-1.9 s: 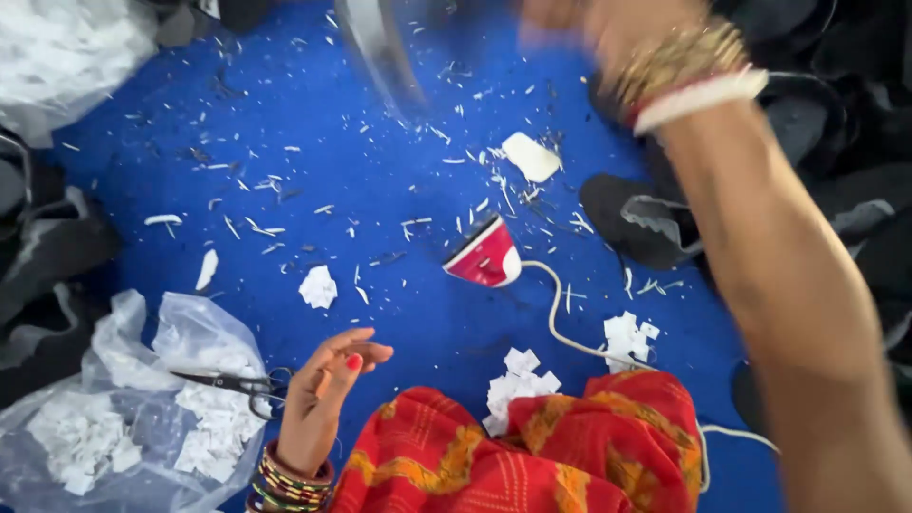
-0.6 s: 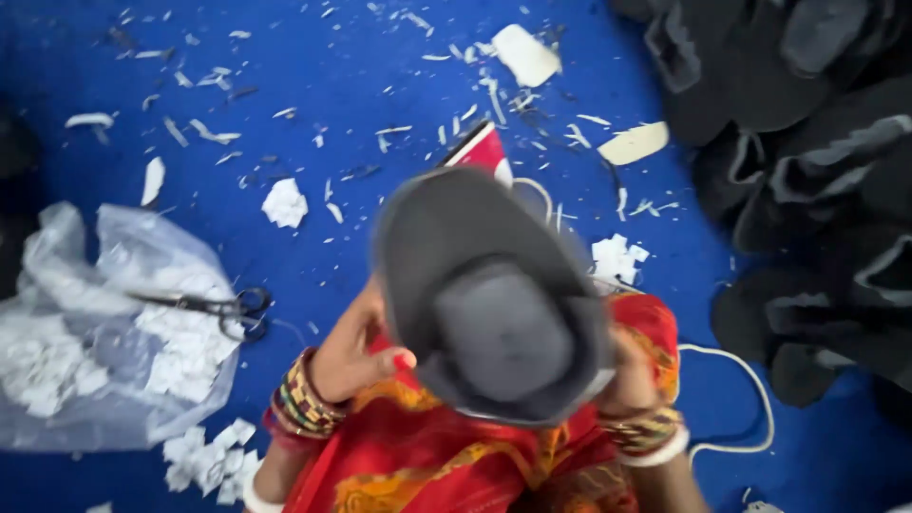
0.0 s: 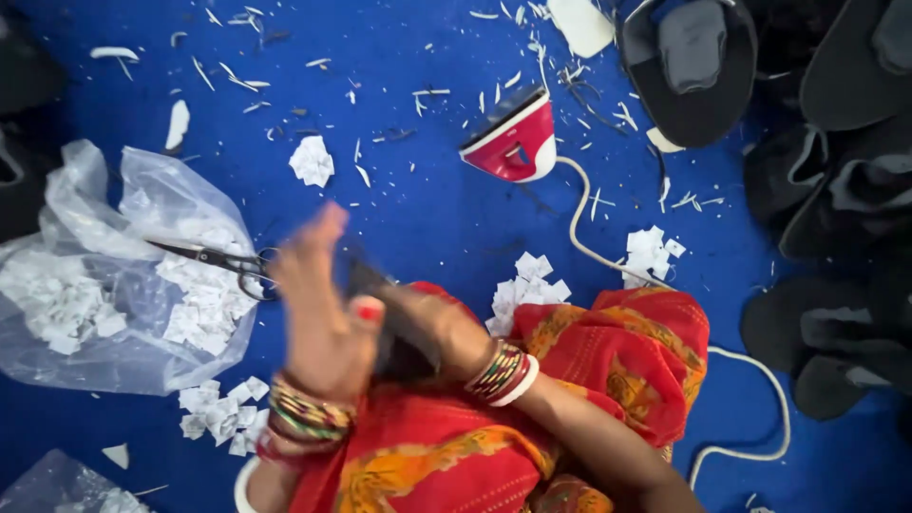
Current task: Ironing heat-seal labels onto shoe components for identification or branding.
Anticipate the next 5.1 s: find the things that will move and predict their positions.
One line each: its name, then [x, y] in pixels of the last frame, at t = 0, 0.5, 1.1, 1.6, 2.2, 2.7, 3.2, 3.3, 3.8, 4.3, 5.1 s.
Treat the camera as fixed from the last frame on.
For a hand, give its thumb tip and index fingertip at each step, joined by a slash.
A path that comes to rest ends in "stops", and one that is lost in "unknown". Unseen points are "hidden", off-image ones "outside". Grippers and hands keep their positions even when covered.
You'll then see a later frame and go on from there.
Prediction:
pink and white electric iron: [513, 141] [513, 141] [513, 141] [513, 141] [513, 141] [513, 141] [513, 141] [513, 141] [471, 168] [446, 201] [444, 226]
black shoe upper with grey tongue: [392, 328] [409, 284] [419, 278] [422, 282] [411, 285] [412, 282] [410, 284] [413, 283] [422, 286] [410, 288] [411, 290]
small white label: hidden hidden hidden hidden [411, 243] [447, 239] [443, 235] [445, 236] [445, 238] [435, 234] [435, 234]
left hand: [387, 291]/[363, 217] [452, 293]/[459, 261] [467, 291]/[470, 265] [471, 292]/[474, 264] [470, 293]/[451, 260] [467, 292]/[442, 253] [469, 295]/[445, 254] [469, 294]/[446, 254] [471, 293]/[451, 261] [470, 296]/[452, 258] [460, 297]/[455, 280]
right hand: [418, 303]/[396, 275] [446, 242]/[425, 227] [229, 300]/[230, 301] [194, 303]/[210, 284] [418, 243]/[405, 226] [456, 236]/[452, 228] [453, 232]/[453, 225] [468, 224]/[480, 212] [474, 170]/[503, 154] [423, 217]/[449, 191] [420, 236]/[438, 210]

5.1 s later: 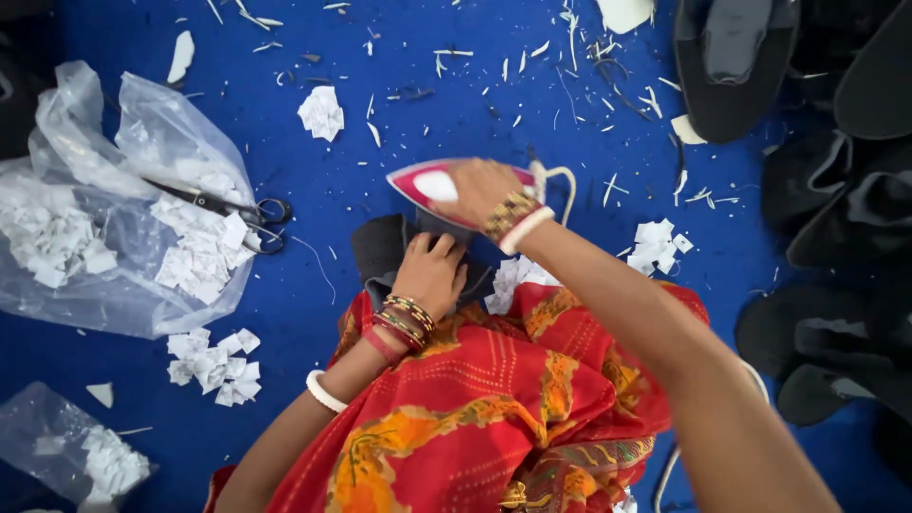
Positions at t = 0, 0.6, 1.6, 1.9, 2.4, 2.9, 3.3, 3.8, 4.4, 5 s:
pink and white electric iron: [459, 192] [431, 122] [546, 133] stops
black shoe upper with grey tongue: [416, 256] [416, 250] [598, 344] hidden hidden hidden hidden hidden hidden hidden
black shoe upper with grey tongue: [735, 57] [735, 57] [735, 57] [735, 57] [745, 53] outside [439, 232] [411, 290] [431, 259] [425, 273]
left hand: [465, 268]/[461, 251] [467, 268]/[458, 248] [387, 257]/[390, 198] [328, 240]/[329, 196] [310, 237]/[313, 203] [561, 287]/[556, 178] [279, 180]/[360, 165] [431, 285]/[439, 234] [465, 266]/[457, 232] [472, 278]/[463, 217]
right hand: [431, 200]/[451, 175] [418, 125]/[448, 99] [542, 219]/[546, 209] outside [673, 64]/[696, 31] [857, 24]/[911, 3] [494, 278]/[526, 189] [463, 276]/[440, 242] [562, 269]/[567, 260] [471, 211]/[470, 204]

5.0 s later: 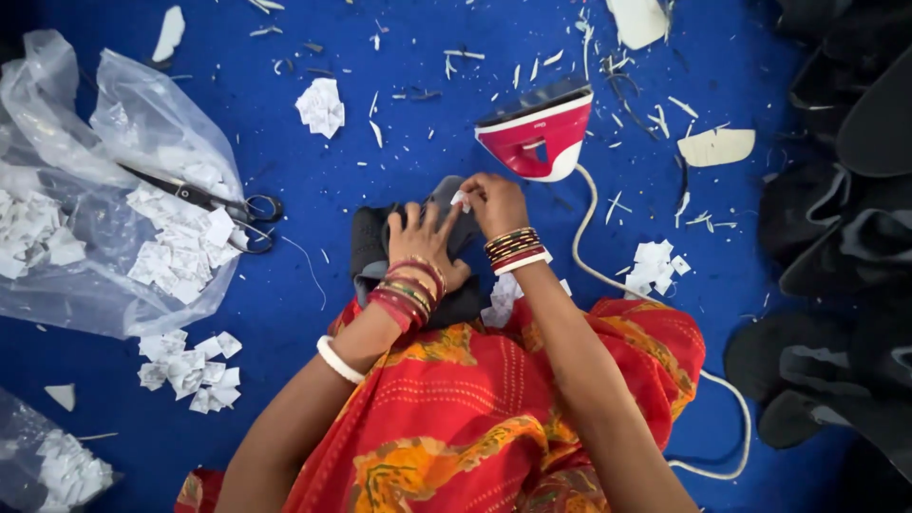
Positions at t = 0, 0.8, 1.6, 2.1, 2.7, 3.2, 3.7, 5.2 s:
pink and white electric iron: [537, 135] [506, 154] [487, 173] [490, 190] [543, 116] [552, 131] stops
black shoe upper with grey tongue: [413, 256] [419, 254] [416, 254] [415, 257] [420, 250] [454, 242] hidden hidden
black shoe upper with grey tongue: [878, 114] [878, 114] [878, 114] [878, 114] [878, 114] [878, 114] [878, 114] [396, 280]
small white label: [460, 200] [462, 202] hidden hidden [466, 187] [496, 226] hidden hidden
left hand: [461, 264]/[455, 201] [462, 267]/[454, 203] [462, 254]/[446, 220] [460, 254]/[444, 225] [465, 273]/[449, 225] [429, 265]/[451, 246] [387, 231]/[392, 176] [389, 323]/[397, 282]
right hand: [463, 196]/[463, 189] [496, 150]/[524, 142] [448, 192]/[478, 166] [453, 199]/[480, 177] [597, 112]/[563, 109] [487, 295]/[488, 248] unknown

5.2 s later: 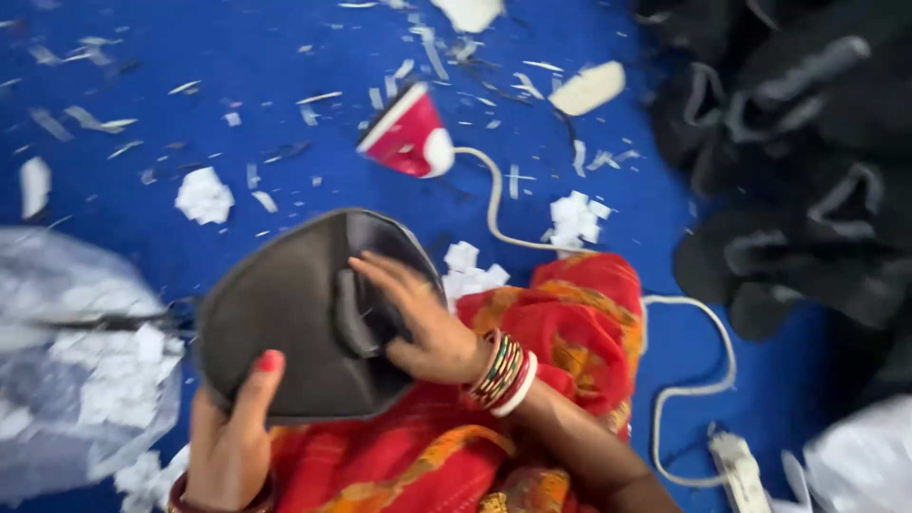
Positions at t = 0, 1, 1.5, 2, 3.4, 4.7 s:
pink and white electric iron: [408, 135] [408, 135] [408, 135] [408, 135] [356, 197] [371, 223]
black shoe upper with grey tongue: [321, 316] [373, 282] [377, 284] [373, 285] [378, 281] [367, 284]
small white label: hidden hidden [353, 210] [368, 225] [367, 223] hidden
left hand: [277, 356]/[283, 317] [379, 284]/[364, 253] [373, 290]/[373, 249] [371, 289]/[362, 229] [376, 285]/[364, 228] [366, 286]/[362, 262]
right hand: [393, 338]/[371, 269] [238, 201]/[234, 188] [352, 203]/[349, 200] [377, 219]/[376, 213] [341, 194]/[372, 166] [346, 227]/[368, 198]

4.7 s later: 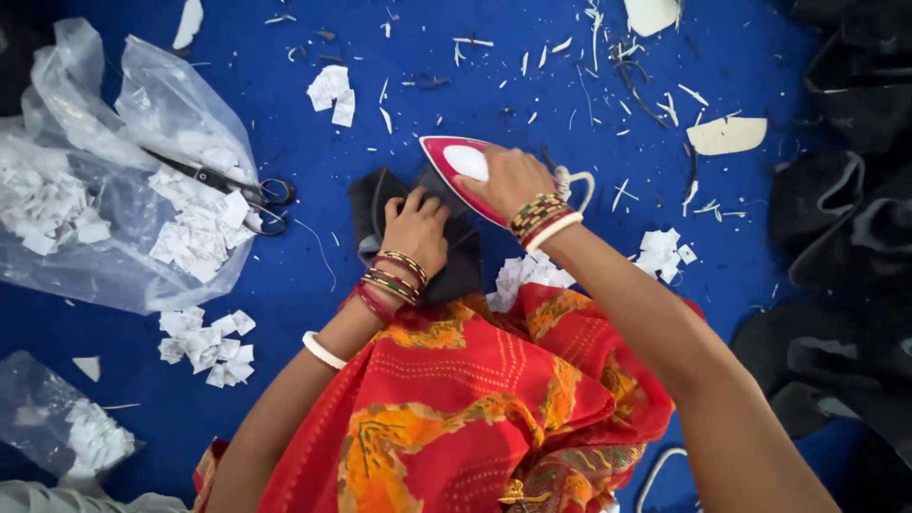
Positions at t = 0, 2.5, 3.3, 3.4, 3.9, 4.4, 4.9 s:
pink and white electric iron: [482, 178] [583, 113] stops
black shoe upper with grey tongue: hidden outside outside [775, 66] [427, 183] [379, 305] [429, 240]
right hand: [451, 173]/[480, 152] [838, 133]/[863, 136] [799, 162]/[823, 143] [682, 244]/[668, 221] [481, 283]/[469, 222] [400, 300]/[365, 286] [478, 214]/[458, 182]

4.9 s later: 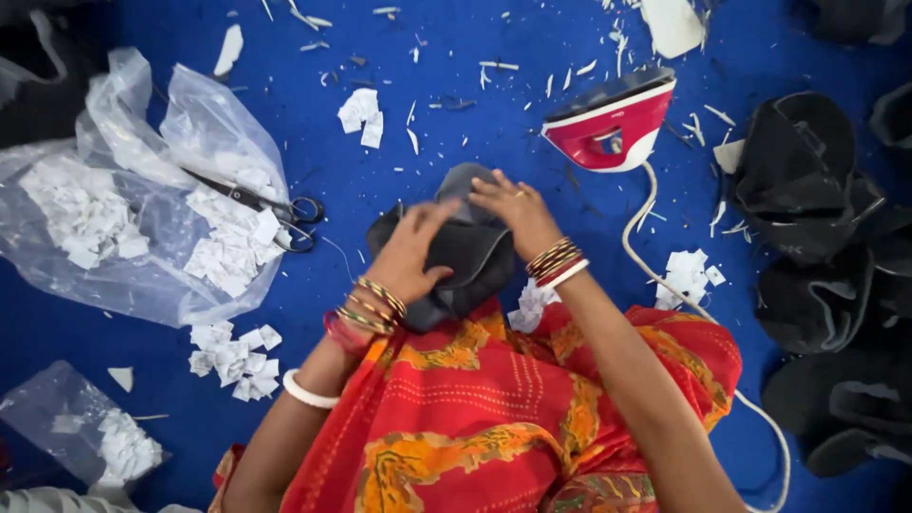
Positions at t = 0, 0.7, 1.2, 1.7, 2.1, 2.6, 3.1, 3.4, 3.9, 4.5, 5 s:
pink and white electric iron: [611, 124] [611, 124] [611, 124] [611, 124] [611, 124] [611, 124] [601, 129] [530, 146] [481, 144] [453, 160] [465, 159]
black shoe upper with grey tongue: [445, 254] [444, 251] [440, 250] [437, 254] [437, 256] [439, 257] [442, 252] [440, 259] [428, 248] stops
small white label: hidden [562, 296] [525, 260] [470, 186] [470, 185] [470, 188] [472, 186] [470, 189] [461, 177] hidden hidden
left hand: [446, 274]/[456, 213] [457, 266]/[468, 229] [456, 260]/[466, 232] [454, 251]/[465, 197] [459, 250]/[468, 194] [460, 246]/[466, 191] [461, 248]/[469, 193] [460, 246]/[467, 192] [451, 252]/[463, 239] [449, 251]/[463, 235] [470, 273]/[429, 205]
right hand: [494, 228]/[474, 195] [553, 298]/[552, 287] [534, 270]/[534, 267] [478, 184]/[484, 182] [478, 185]/[488, 182] [525, 244]/[520, 246] [596, 170]/[628, 155] [524, 141]/[555, 130] [452, 147]/[487, 131] [433, 163]/[461, 142] [440, 159]/[469, 143]

